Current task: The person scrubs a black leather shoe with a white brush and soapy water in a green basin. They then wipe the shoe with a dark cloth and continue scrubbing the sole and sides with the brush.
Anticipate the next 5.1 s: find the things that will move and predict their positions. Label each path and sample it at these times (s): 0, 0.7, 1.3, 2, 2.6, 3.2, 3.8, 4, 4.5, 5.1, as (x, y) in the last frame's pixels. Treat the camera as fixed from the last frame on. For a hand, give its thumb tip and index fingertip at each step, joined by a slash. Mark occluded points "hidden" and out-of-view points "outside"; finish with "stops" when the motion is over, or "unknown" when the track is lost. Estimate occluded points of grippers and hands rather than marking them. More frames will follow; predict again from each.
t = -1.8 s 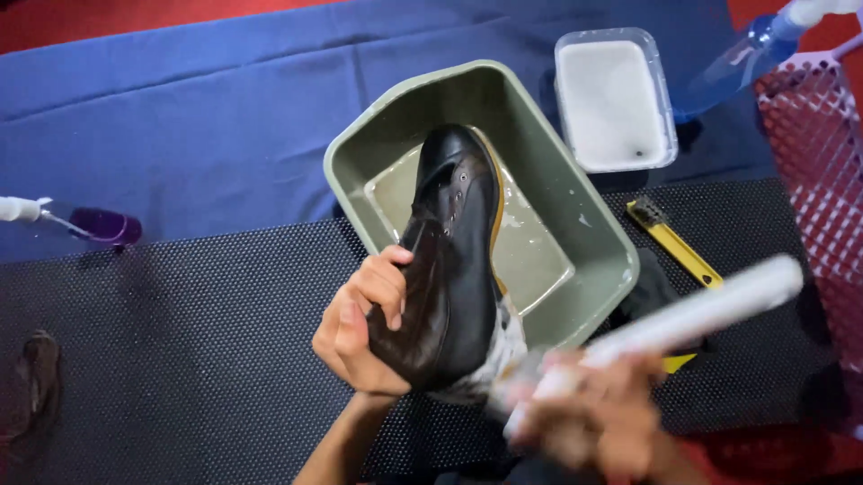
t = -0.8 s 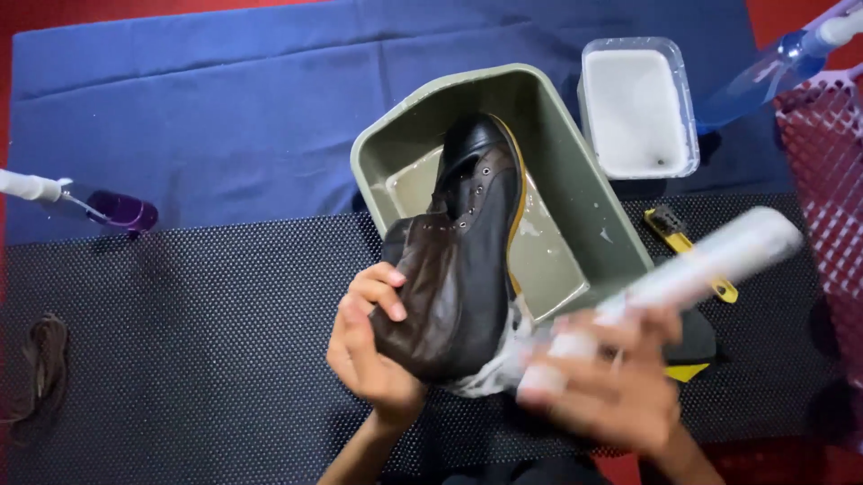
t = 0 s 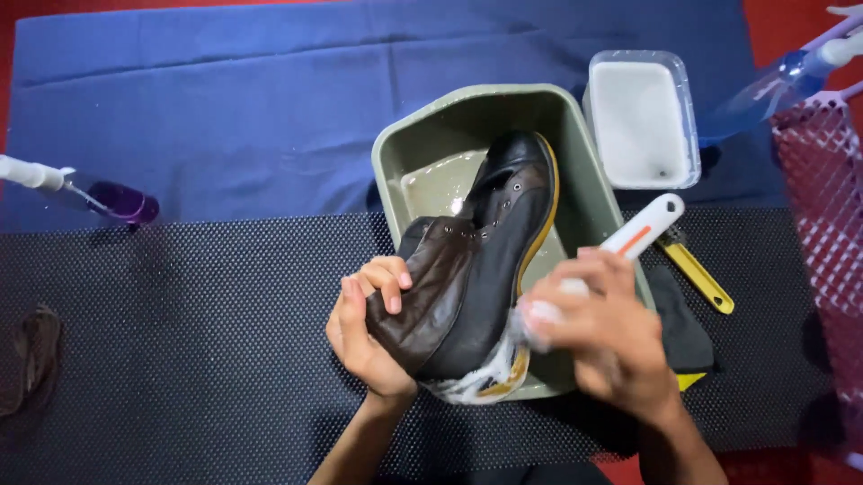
black leather shoe: (469, 269) (470, 268) (464, 263) (469, 262) (470, 266) (491, 264) (620, 245) (643, 243) (643, 221) (630, 229)
white long-handled brush: (607, 259) (610, 290) (614, 280) (616, 274) (623, 309) (652, 288) (791, 323) (825, 338) (841, 328) (779, 364)
left hand: (342, 284)/(388, 319) (342, 284)/(390, 319) (337, 277)/(382, 313) (339, 277)/(384, 315) (343, 280)/(390, 316) (365, 284)/(422, 313) (564, 260)/(600, 290) (625, 256)/(648, 283) (742, 241)/(698, 273) (771, 260)/(702, 267)
right hand: (550, 342)/(527, 323) (557, 388)/(517, 372) (556, 394)/(540, 391) (570, 377)/(539, 375) (557, 399)/(516, 391) (586, 392)/(538, 375) (719, 398)/(659, 380) (734, 402)/(674, 389) (716, 370)/(679, 389) (704, 364)/(693, 370)

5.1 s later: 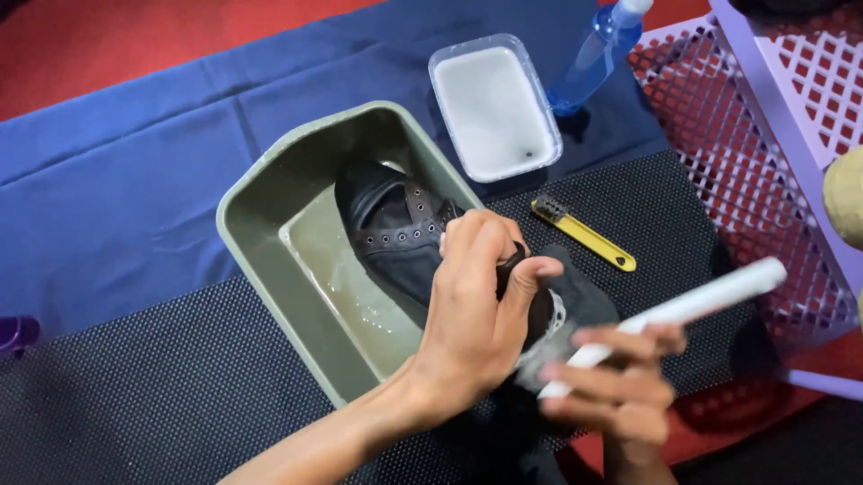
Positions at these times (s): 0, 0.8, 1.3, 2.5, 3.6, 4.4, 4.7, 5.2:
black leather shoe: (425, 256) (480, 267) (488, 266) (486, 268) (483, 267) (487, 272) (486, 276) (487, 286)
white long-handled brush: (658, 323) (647, 298) (684, 281) (731, 313) (709, 327) (718, 331) (711, 336) (709, 343)
left hand: (549, 258)/(512, 271) (548, 264)/(504, 240) (580, 190)/(557, 191) (580, 183)/(543, 187) (583, 176)/(550, 191) (584, 181)/(550, 189) (583, 191)/(552, 189) (565, 228)/(533, 221)
right hand: (596, 341)/(585, 349) (581, 362)/(616, 347) (624, 339)/(606, 349) (604, 345)/(567, 342) (589, 349)/(553, 358) (580, 357)/(539, 354) (594, 359)/(551, 359) (580, 341)/(545, 369)

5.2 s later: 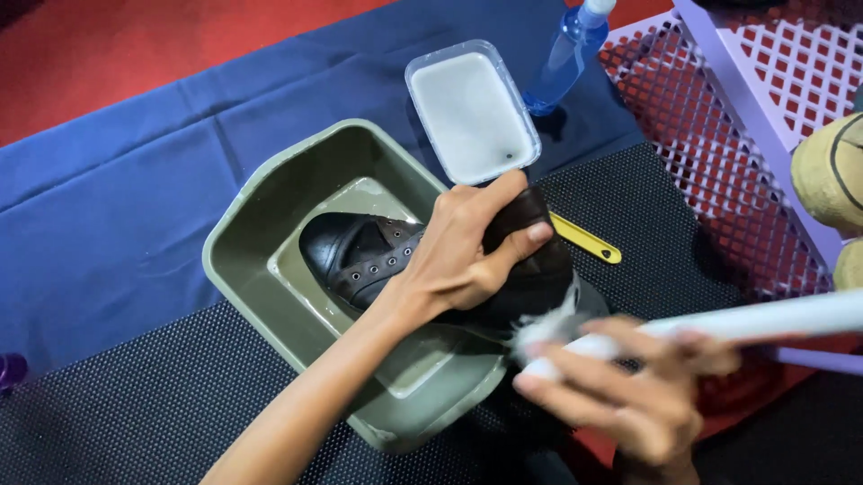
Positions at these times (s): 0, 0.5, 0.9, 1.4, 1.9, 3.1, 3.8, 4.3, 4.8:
black leather shoe: (472, 290) (457, 281) (439, 282) (405, 292) (363, 328) (393, 289) (392, 286) (409, 271) (418, 268)
white long-handled brush: (688, 330) (668, 296) (634, 263) (618, 297) (612, 173) (523, 147) (514, 129) (518, 129) (523, 123)
left hand: (544, 228)/(512, 222) (520, 258)/(487, 248) (476, 293)/(473, 273) (440, 327)/(434, 308) (359, 415)/(350, 372) (457, 347)/(417, 345) (456, 351)/(417, 346) (504, 317)/(460, 315) (511, 323)/(457, 310)
right hand: (566, 337)/(535, 367) (590, 350)/(548, 378) (572, 345)/(561, 371) (532, 342)/(520, 392) (504, 163)/(529, 136) (525, 158)/(511, 134) (511, 144)/(501, 117) (519, 141)/(504, 118) (521, 140)/(503, 115)

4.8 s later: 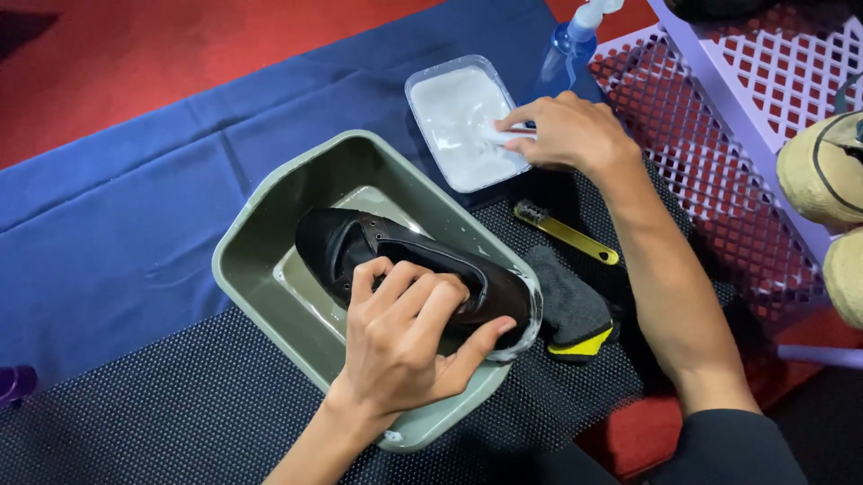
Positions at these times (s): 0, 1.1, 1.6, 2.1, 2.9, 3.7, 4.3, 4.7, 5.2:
black leather shoe: (421, 267) (415, 265) (413, 264) (411, 264) (403, 265) (403, 263) (384, 267) (382, 266) (388, 261)
white long-handled brush: (516, 132) (529, 113) (528, 109) (527, 106) (505, 115) (532, 85) (534, 96) (523, 120) (515, 127)
right hand: (516, 148)/(498, 125) (545, 120)/(551, 113) (562, 121)/(534, 103) (540, 137)/(538, 97) (521, 141)/(514, 106) (538, 112)/(546, 65) (536, 124)/(541, 87) (524, 144)/(538, 123) (528, 156)/(530, 127)

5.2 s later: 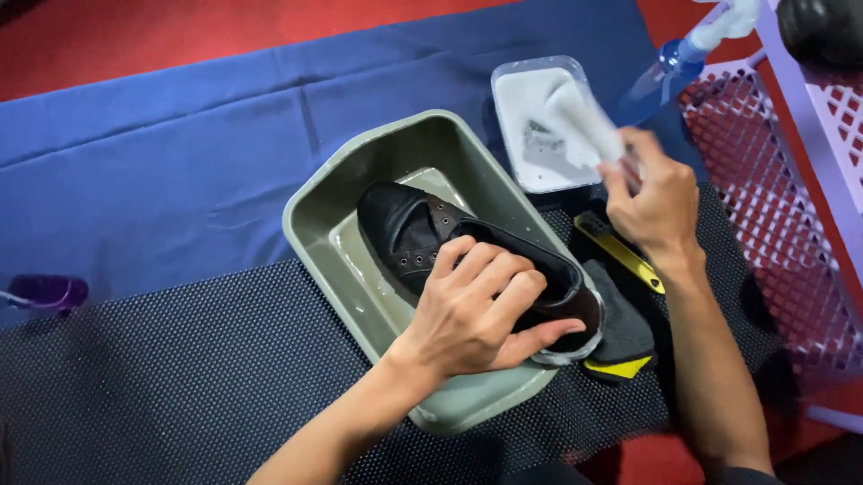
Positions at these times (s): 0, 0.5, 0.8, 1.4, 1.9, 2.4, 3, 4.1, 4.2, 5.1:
black leather shoe: (475, 247) (520, 268) (530, 275) (527, 276) (523, 277) (518, 280) (483, 285) (498, 269) stops
white long-handled brush: (600, 137) (668, 165) (690, 233) (716, 282) (727, 299) (775, 313) (705, 291) (752, 314) (738, 317) (765, 272)
left hand: (584, 323)/(529, 294) (603, 294)/(555, 252) (613, 235)/(573, 213) (614, 230)/(585, 214) (606, 228)/(578, 212) (608, 215)/(579, 200) (583, 217)/(553, 218) (587, 181)/(560, 215) (589, 184)/(562, 218) (596, 189)/(568, 224)
right hand: (608, 169)/(616, 140) (660, 189)/(662, 164) (695, 257)/(693, 214) (635, 316)/(643, 305) (649, 341)/(642, 354) (652, 328)/(631, 348) (599, 319)/(578, 318) (607, 330)/(587, 339) (585, 342)/(572, 337) (606, 304)/(584, 305)

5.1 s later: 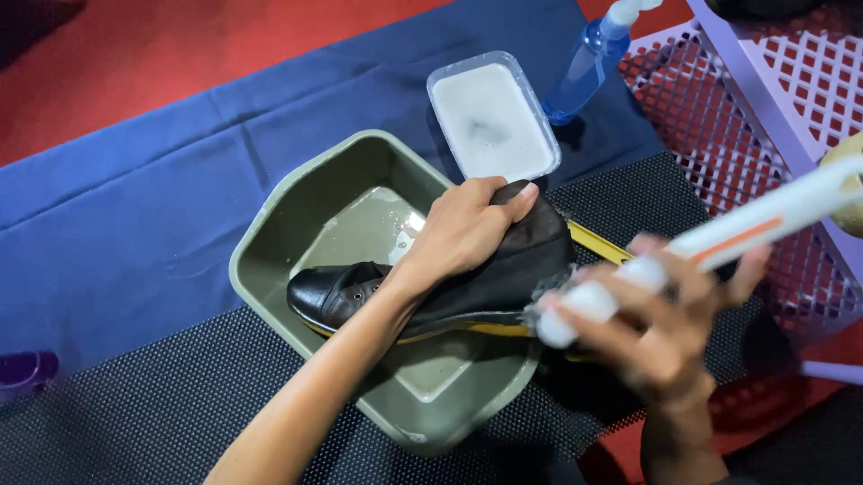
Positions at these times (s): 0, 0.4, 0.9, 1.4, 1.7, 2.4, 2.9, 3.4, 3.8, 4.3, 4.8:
white long-handled brush: (701, 249) (684, 243) (661, 238) (669, 269) (672, 263) (710, 314) (716, 269) (693, 270) (694, 269) (687, 301) (686, 312)
right hand: (556, 303)/(533, 308) (600, 296)/(580, 289) (595, 309)/(585, 274) (599, 327)/(591, 312) (603, 332)/(597, 331) (548, 354)/(536, 355) (552, 325)/(531, 323) (538, 332)/(516, 316) (549, 310)/(538, 318) (552, 329)/(537, 345) (558, 331)/(557, 349)

